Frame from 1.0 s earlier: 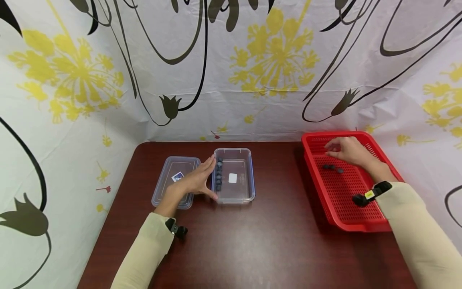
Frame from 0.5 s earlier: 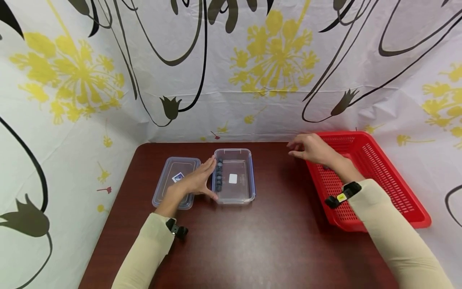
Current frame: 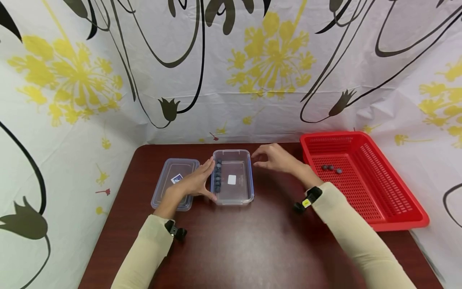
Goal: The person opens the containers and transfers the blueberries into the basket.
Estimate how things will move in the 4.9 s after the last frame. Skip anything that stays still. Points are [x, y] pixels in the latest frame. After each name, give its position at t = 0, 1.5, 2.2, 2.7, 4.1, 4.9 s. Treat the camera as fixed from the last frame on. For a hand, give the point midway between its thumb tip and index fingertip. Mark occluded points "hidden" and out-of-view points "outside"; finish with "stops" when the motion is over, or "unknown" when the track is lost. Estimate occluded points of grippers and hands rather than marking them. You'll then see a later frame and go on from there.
blueberry: [217, 189] [218, 190] [226, 181] [249, 165] [337, 172] [335, 176]
right hand: [257, 162] [223, 190] [229, 180] [255, 166] [343, 172] [335, 161]

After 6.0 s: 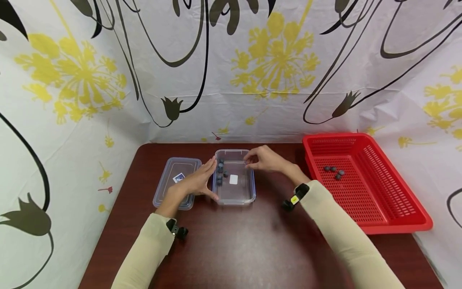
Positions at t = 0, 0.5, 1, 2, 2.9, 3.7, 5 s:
blueberry: [219, 182] [219, 182] [219, 182] [226, 176] [287, 157] [334, 168] hidden
right hand: [249, 165] [233, 178] [228, 183] [232, 176] [292, 158] [342, 169] [279, 158]

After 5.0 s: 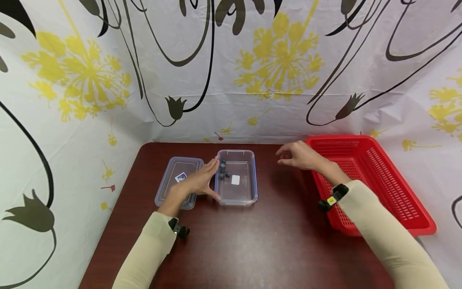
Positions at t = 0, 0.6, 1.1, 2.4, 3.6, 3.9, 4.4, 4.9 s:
blueberry: [227, 175] [227, 175] [227, 175] [236, 172] [308, 159] [328, 162] [343, 173] [338, 176]
right hand: [282, 159] [238, 168] [232, 174] [239, 170] [312, 161] [333, 164] [350, 173] [347, 172]

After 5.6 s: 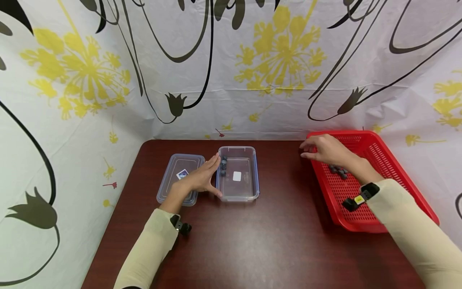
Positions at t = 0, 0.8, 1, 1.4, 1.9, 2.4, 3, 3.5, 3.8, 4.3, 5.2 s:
blueberry: [223, 173] [223, 173] [223, 173] [223, 173] [224, 173] [231, 168] [257, 158] [295, 152] [319, 155] [346, 170] [348, 176]
right hand: [306, 153] [245, 163] [237, 166] [230, 172] [228, 174] [235, 169] [263, 160] [299, 154] [324, 157] [354, 169] [342, 160]

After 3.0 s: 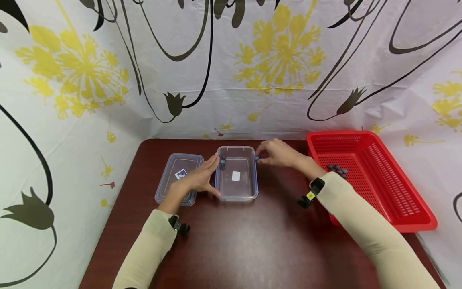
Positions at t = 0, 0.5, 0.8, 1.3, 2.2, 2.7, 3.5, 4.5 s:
blueberry: [256, 158] [294, 152] [319, 155] [346, 170] [348, 176] stops
right hand: [262, 160] [298, 154] [323, 157] [354, 169] [341, 160] [285, 154] [234, 163] [229, 169]

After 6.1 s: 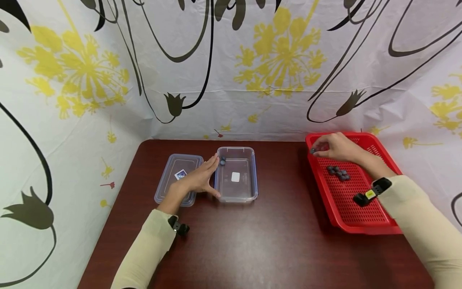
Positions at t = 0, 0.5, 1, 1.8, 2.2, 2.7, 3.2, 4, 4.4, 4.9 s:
blueberry: [313, 151] [339, 159] [341, 166] stops
right hand: [317, 153] [344, 161] [348, 167] [327, 148] [292, 148] [254, 154] [234, 163] [229, 165] [228, 165] [231, 162]

